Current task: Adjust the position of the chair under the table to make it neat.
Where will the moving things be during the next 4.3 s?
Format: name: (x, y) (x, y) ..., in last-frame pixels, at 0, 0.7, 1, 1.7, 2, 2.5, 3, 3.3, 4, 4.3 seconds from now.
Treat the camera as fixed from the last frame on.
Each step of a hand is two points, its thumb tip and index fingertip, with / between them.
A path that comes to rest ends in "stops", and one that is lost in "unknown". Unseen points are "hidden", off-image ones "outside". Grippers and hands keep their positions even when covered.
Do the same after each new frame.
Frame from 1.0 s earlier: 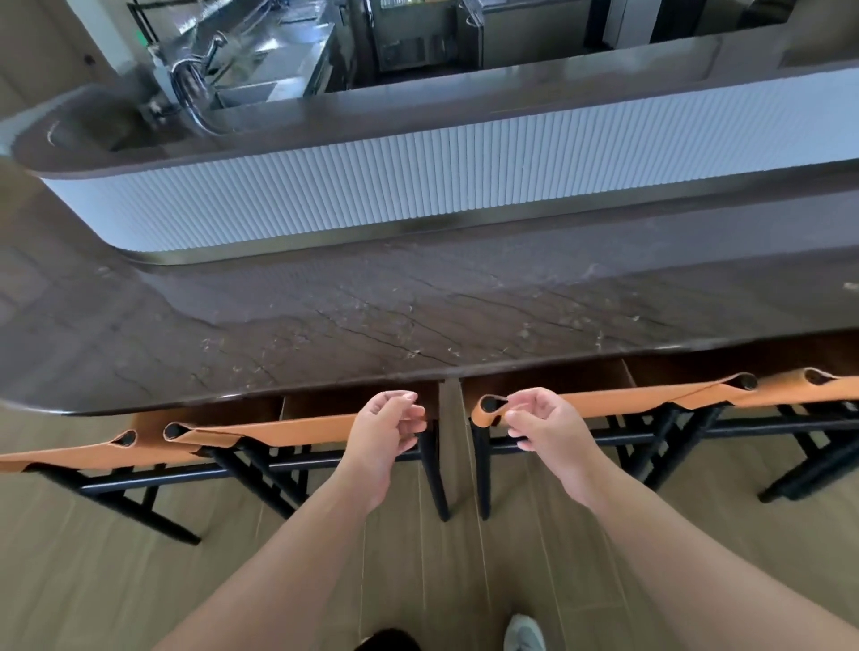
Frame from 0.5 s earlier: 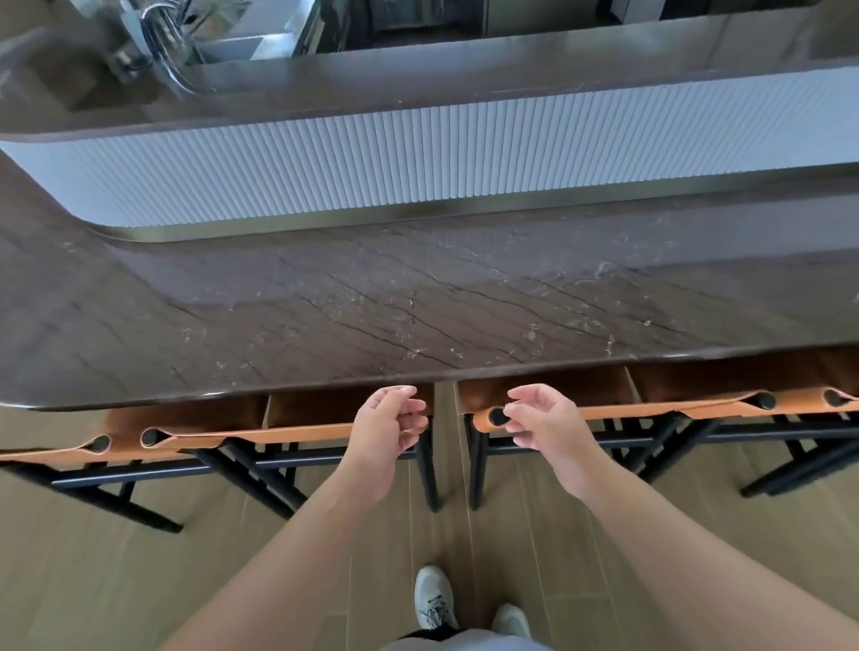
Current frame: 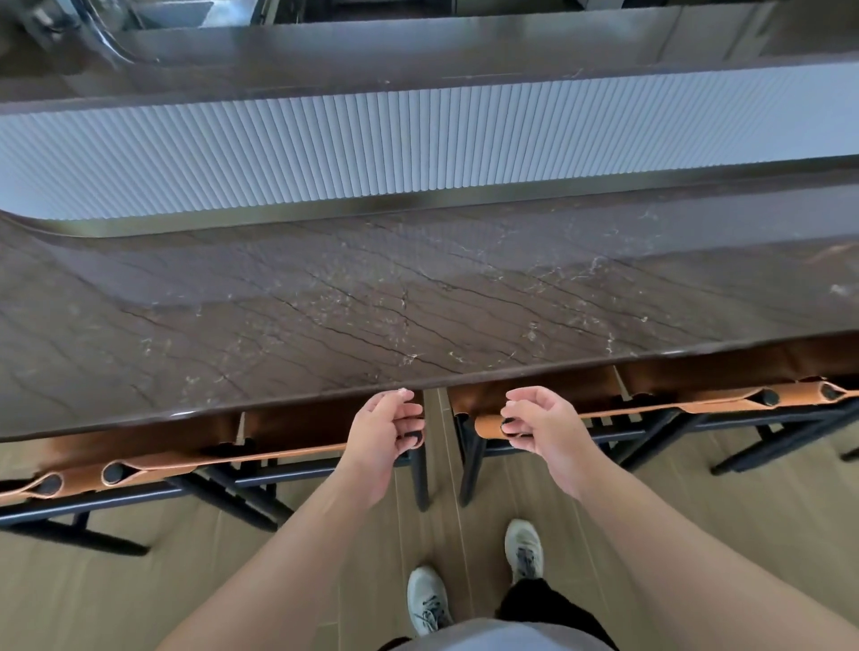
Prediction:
left hand: (403, 397)/(409, 395) (419, 437)/(414, 425) (418, 434)/(415, 427) (421, 434)/(422, 420) (452, 414)/(443, 398) (519, 371)/(529, 371) (729, 397)/(731, 392) (846, 397)/(824, 392) (816, 371)/(818, 370) (846, 364)/(847, 365)
right hand: (506, 405)/(504, 396) (517, 438)/(506, 425) (510, 435)/(504, 424) (504, 436)/(492, 422) (495, 438)/(486, 404) (632, 405)/(618, 398) (853, 414)/(824, 410) outside outside outside

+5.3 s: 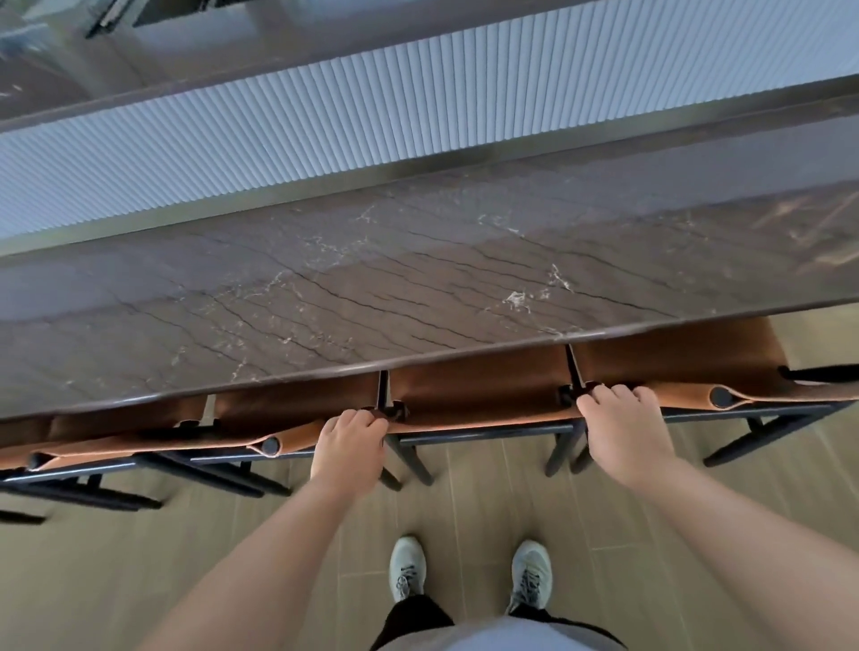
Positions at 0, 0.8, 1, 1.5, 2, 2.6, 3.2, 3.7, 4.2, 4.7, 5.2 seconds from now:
left hand: (378, 452)/(379, 445) (360, 444)/(367, 438) (363, 440)/(368, 436) (456, 405)/(460, 397) (471, 373)/(493, 365) (531, 373)/(553, 369) (792, 372)/(804, 364) (811, 381)/(801, 371) (803, 392)/(784, 371) (773, 441)/(766, 390) (734, 420)/(747, 394)
right hand: (607, 433)/(595, 426) (600, 428)/(583, 424) (598, 432)/(582, 424) (527, 419)/(527, 405) (595, 385)/(574, 381) (674, 382)/(649, 373) outside outside outside outside outside

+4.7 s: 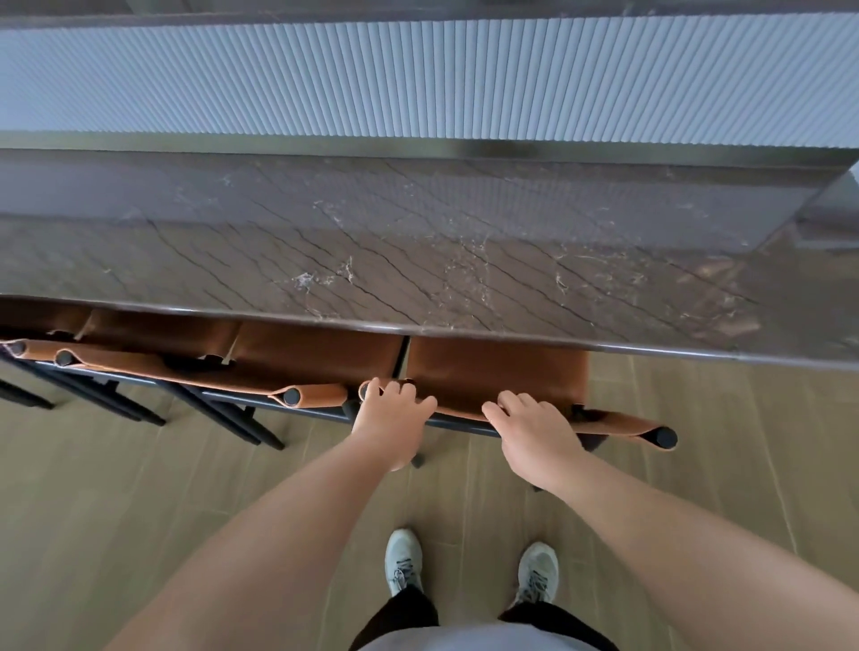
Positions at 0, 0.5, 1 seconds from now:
left hand: (406, 439)/(425, 398) (379, 413)/(401, 395) (383, 404)/(405, 392)
right hand: (516, 441)/(495, 415) (497, 445)/(481, 424) (491, 430)/(474, 418)

